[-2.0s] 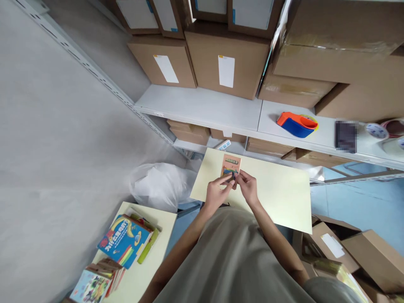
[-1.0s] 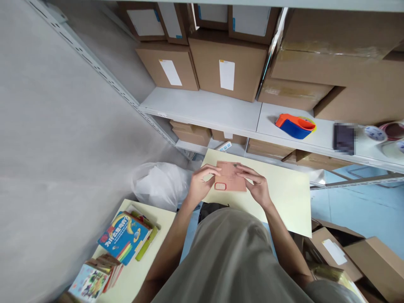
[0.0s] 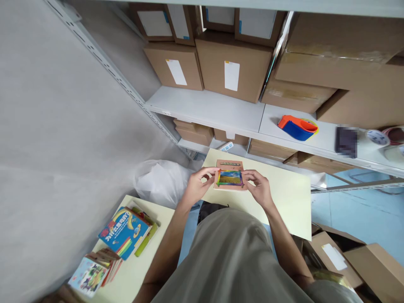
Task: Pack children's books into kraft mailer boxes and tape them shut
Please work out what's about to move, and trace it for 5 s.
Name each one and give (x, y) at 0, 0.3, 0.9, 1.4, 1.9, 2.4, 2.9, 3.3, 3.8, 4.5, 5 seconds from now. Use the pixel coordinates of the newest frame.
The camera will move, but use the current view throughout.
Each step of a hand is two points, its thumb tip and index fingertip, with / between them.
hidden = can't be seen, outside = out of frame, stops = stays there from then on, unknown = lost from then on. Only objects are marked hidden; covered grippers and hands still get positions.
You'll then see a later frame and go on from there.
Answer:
small pink children's book: (230, 175) (229, 176) (227, 169) (236, 172) (221, 167) (206, 168) (214, 162) stops
white foam wrapping sheet: hidden hidden hidden hidden hidden hidden hidden hidden (151, 177) (175, 163) (217, 175)
left hand: (218, 174)/(219, 172) (220, 173)/(214, 184) (218, 169)/(222, 171) (233, 177)/(233, 184) (215, 163)/(214, 164) (201, 163)/(202, 163) (202, 160)/(203, 159) (168, 173)/(162, 172) (153, 174)/(153, 173) (164, 169)/(163, 167) (197, 170)/(197, 167)
right hand: (241, 179)/(241, 174) (239, 174)/(241, 182) (236, 175)/(235, 179) (229, 173)/(229, 173) (229, 163)/(230, 164) (207, 165)/(208, 167) (218, 160)/(223, 162) (192, 168)/(198, 169) (168, 172)/(172, 172) (186, 165)/(183, 156) (235, 178)/(234, 176)

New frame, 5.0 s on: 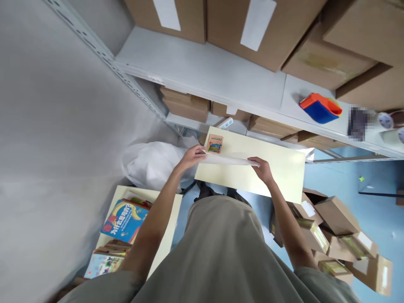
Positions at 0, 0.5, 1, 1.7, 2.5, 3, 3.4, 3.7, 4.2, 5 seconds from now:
small pink children's book: (215, 144) (215, 144) (215, 144) (215, 144) (214, 144) (222, 152) (252, 165) (260, 168) stops
white foam wrapping sheet: (230, 160) (265, 169) (258, 170) (256, 167) (256, 168) (256, 168) (256, 168) (256, 168) (256, 167) (262, 164)
left hand: (208, 157)/(205, 152) (250, 157)/(242, 156) (243, 166)/(238, 162) (246, 175)/(249, 166) (211, 153)/(208, 147) (220, 155)/(217, 162) (248, 171)/(247, 170) (255, 171)/(255, 171) (253, 170)/(252, 170) (259, 174)/(255, 166)
right hand: (250, 163)/(247, 160) (290, 165)/(285, 168) (279, 166)/(277, 169) (251, 175)/(251, 167) (218, 158)/(220, 150) (225, 161)/(223, 158) (257, 170)/(254, 170) (266, 173)/(264, 173) (272, 171)/(271, 170) (262, 169)/(259, 165)

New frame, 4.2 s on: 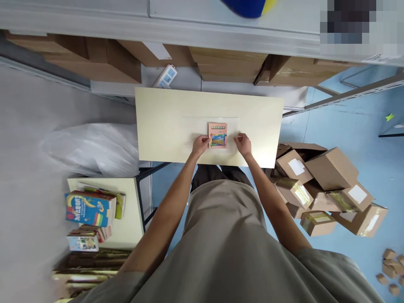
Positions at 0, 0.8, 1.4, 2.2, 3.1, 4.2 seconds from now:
small pink children's book: (218, 136) (217, 134) (217, 134) (205, 138) (198, 135) (177, 134)
white foam wrapping sheet: (213, 135) (220, 130) (220, 130) (205, 138) (198, 135) (177, 134)
left hand: (210, 139)/(210, 139) (218, 144)/(210, 134) (225, 144)/(217, 137) (204, 149)/(205, 149) (190, 140)/(194, 135) (166, 141)/(168, 136)
right hand: (234, 136)/(237, 135) (220, 136)/(217, 131) (222, 124)/(225, 128) (207, 128)/(206, 122) (205, 137)/(209, 133) (180, 136)/(180, 135)

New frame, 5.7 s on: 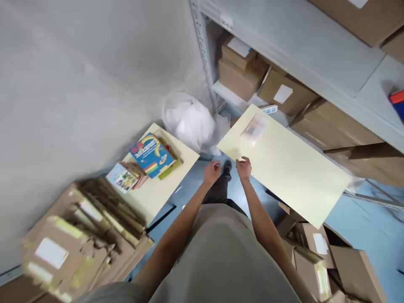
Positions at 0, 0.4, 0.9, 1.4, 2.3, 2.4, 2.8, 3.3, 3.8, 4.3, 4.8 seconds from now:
kraft mailer box: (57, 255) (57, 255) (57, 255) (71, 256) outside (15, 277) (159, 240) (254, 203) (284, 170) (291, 160) (303, 161)
left hand: (220, 166)/(222, 162) (179, 210)/(179, 205) (116, 261)/(103, 253) (108, 268)/(86, 259) outside outside outside/(126, 257) (235, 198)/(230, 182) (262, 155)/(263, 149) (273, 144)/(277, 141) (290, 148)/(282, 148)
right hand: (237, 159)/(241, 157) (205, 189)/(209, 183) (158, 226)/(166, 215) (132, 259)/(144, 247) (127, 270)/(139, 252) (135, 264)/(146, 246) (208, 241)/(214, 217) (282, 224)/(282, 217) (300, 189)/(302, 185) (309, 174)/(302, 170) (327, 174)/(320, 167)

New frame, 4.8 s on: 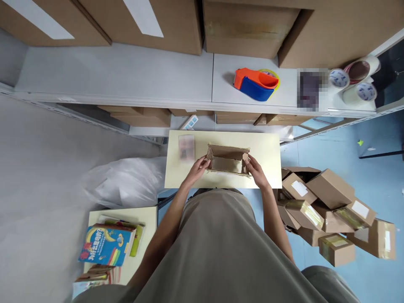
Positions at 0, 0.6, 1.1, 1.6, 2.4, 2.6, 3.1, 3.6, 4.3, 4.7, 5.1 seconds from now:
kraft mailer box: (228, 161) (236, 157) stops
orange and blue tape dispenser: (256, 84) (256, 84) (256, 84) (256, 84) (256, 84) (256, 84) (256, 84) (256, 84) (254, 82) (252, 89) (263, 128)
left hand: (210, 161)/(211, 158) (223, 160)/(219, 155) (222, 165)/(221, 157) (230, 171)/(226, 163) (219, 162)/(222, 156) (221, 161)/(222, 156) (220, 159)/(222, 153) (219, 159)/(222, 154) (244, 114)/(249, 106) (222, 129)/(221, 113) (220, 161)/(215, 146)
right hand: (246, 161)/(245, 154) (254, 157)/(251, 152) (258, 159)/(255, 153) (256, 164)/(251, 159) (256, 162)/(252, 157) (256, 161)/(252, 158) (255, 160)/(253, 158) (255, 160)/(253, 159) (249, 92)/(258, 79) (248, 104)/(255, 90) (263, 142)/(263, 132)

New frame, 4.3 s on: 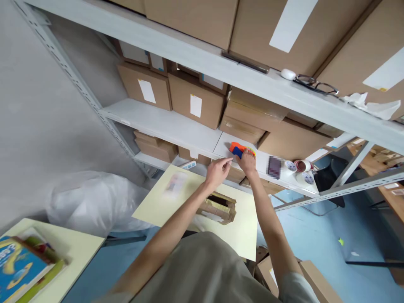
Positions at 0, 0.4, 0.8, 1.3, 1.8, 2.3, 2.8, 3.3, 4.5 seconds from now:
kraft mailer box: (217, 207) (217, 207) (217, 207) (217, 207) (217, 207) (216, 209) (215, 210) (218, 212) (223, 217)
orange and blue tape dispenser: (241, 151) (239, 155) (239, 174) (225, 183) (222, 196) (207, 188) (203, 191) (203, 196) (231, 215)
left hand: (229, 163)/(233, 160) (214, 166)/(216, 157) (207, 176)/(208, 164) (199, 175)/(198, 177) (193, 188)/(194, 193) unknown
right hand: (237, 156)/(244, 151) (235, 161)/(240, 155) (237, 182)/(237, 174) (222, 191)/(221, 181) (214, 196)/(226, 202) (198, 185)/(214, 190) (196, 188)/(209, 191) (196, 194)/(209, 198) (225, 215)/(236, 218)

